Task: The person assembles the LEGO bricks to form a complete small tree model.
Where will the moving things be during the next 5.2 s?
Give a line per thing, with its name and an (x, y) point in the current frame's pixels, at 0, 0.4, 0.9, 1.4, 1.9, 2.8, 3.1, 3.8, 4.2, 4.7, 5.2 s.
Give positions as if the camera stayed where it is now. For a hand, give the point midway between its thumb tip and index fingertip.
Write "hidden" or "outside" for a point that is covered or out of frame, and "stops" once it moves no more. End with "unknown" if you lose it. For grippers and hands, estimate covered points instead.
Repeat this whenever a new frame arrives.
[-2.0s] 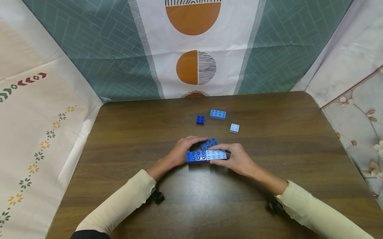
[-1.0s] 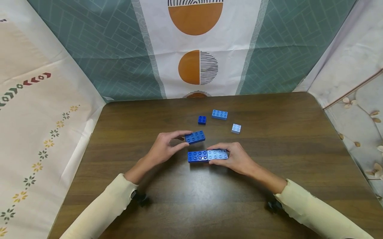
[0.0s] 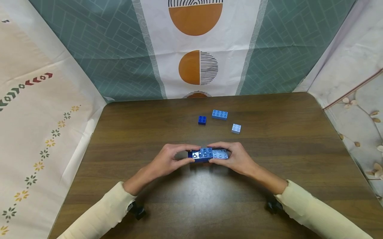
left hand: (196, 155) (196, 155) (196, 155) (197, 154) (196, 155) (199, 155) (199, 154) (201, 155) (203, 155) stops
right hand: (207, 155) (207, 154) (207, 154) (205, 154) (205, 154) (205, 154) (205, 154) (205, 153) (211, 147) (232, 127) (235, 127)

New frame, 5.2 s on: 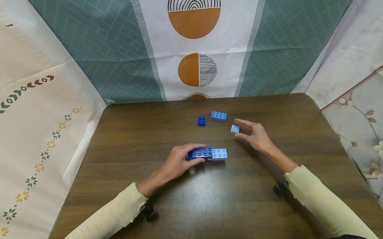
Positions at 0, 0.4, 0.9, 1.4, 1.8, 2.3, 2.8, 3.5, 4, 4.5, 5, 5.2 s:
pale blue 2x2 brick: (235, 129) (235, 129) (235, 130) (230, 135) (224, 140) (218, 147) (217, 150) stops
right hand: (234, 128) (233, 129) (234, 130) (229, 135) (222, 140) (217, 148) (216, 150) (215, 152) (214, 152) (210, 152) stops

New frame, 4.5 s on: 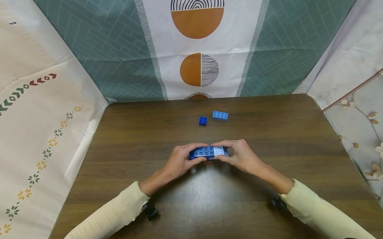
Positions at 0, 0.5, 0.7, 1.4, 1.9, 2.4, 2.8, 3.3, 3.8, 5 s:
light blue 2x4 brick: (220, 116) (220, 116) (220, 116) (220, 116) (220, 116) (220, 116) (220, 116) (220, 116) (220, 116) (211, 142)
right hand: (211, 152) (211, 153) (211, 153) (211, 152) (211, 152) (220, 124) (221, 114) (220, 114) (221, 116) (213, 142)

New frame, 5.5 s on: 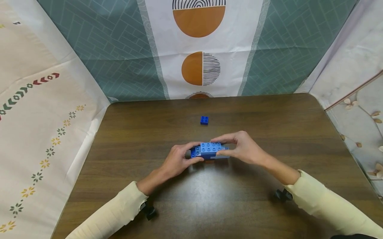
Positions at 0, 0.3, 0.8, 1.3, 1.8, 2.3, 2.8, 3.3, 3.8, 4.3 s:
left hand: (201, 151) (201, 152) (202, 151) (204, 148) (204, 149) (204, 149) (199, 132) (199, 116) (202, 118) (203, 120)

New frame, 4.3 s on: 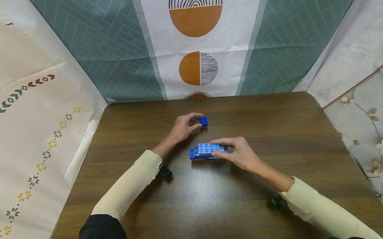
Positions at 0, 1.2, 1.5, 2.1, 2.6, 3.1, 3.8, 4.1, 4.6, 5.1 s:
dark blue 2x2 brick: (203, 121) (207, 145) (209, 145) (209, 146) (208, 146) (209, 146) (210, 146) stops
left hand: (201, 120) (204, 144) (205, 146) (206, 147) (206, 147) (207, 148) (201, 147) (194, 150) (192, 154) (191, 153)
right hand: (209, 149) (210, 149) (211, 149) (210, 149) (210, 146) (211, 147) (219, 147) (224, 151) stops

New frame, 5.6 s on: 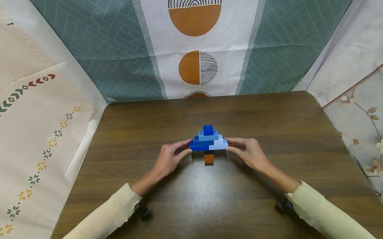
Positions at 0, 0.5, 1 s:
LEGO tree base with blue row and orange trunk: (209, 148) (207, 140) (206, 137)
medium blue 2x4 brick: (204, 143) (202, 134) (201, 132)
pale blue 2x2 brick: (218, 141) (216, 133) (214, 131)
light blue 2x4 brick: (208, 137) (206, 129) (205, 127)
dark blue 2x2 brick: (208, 130) (206, 123) (205, 123)
left hand: (190, 146) (189, 139) (190, 138)
right hand: (224, 145) (222, 139) (221, 136)

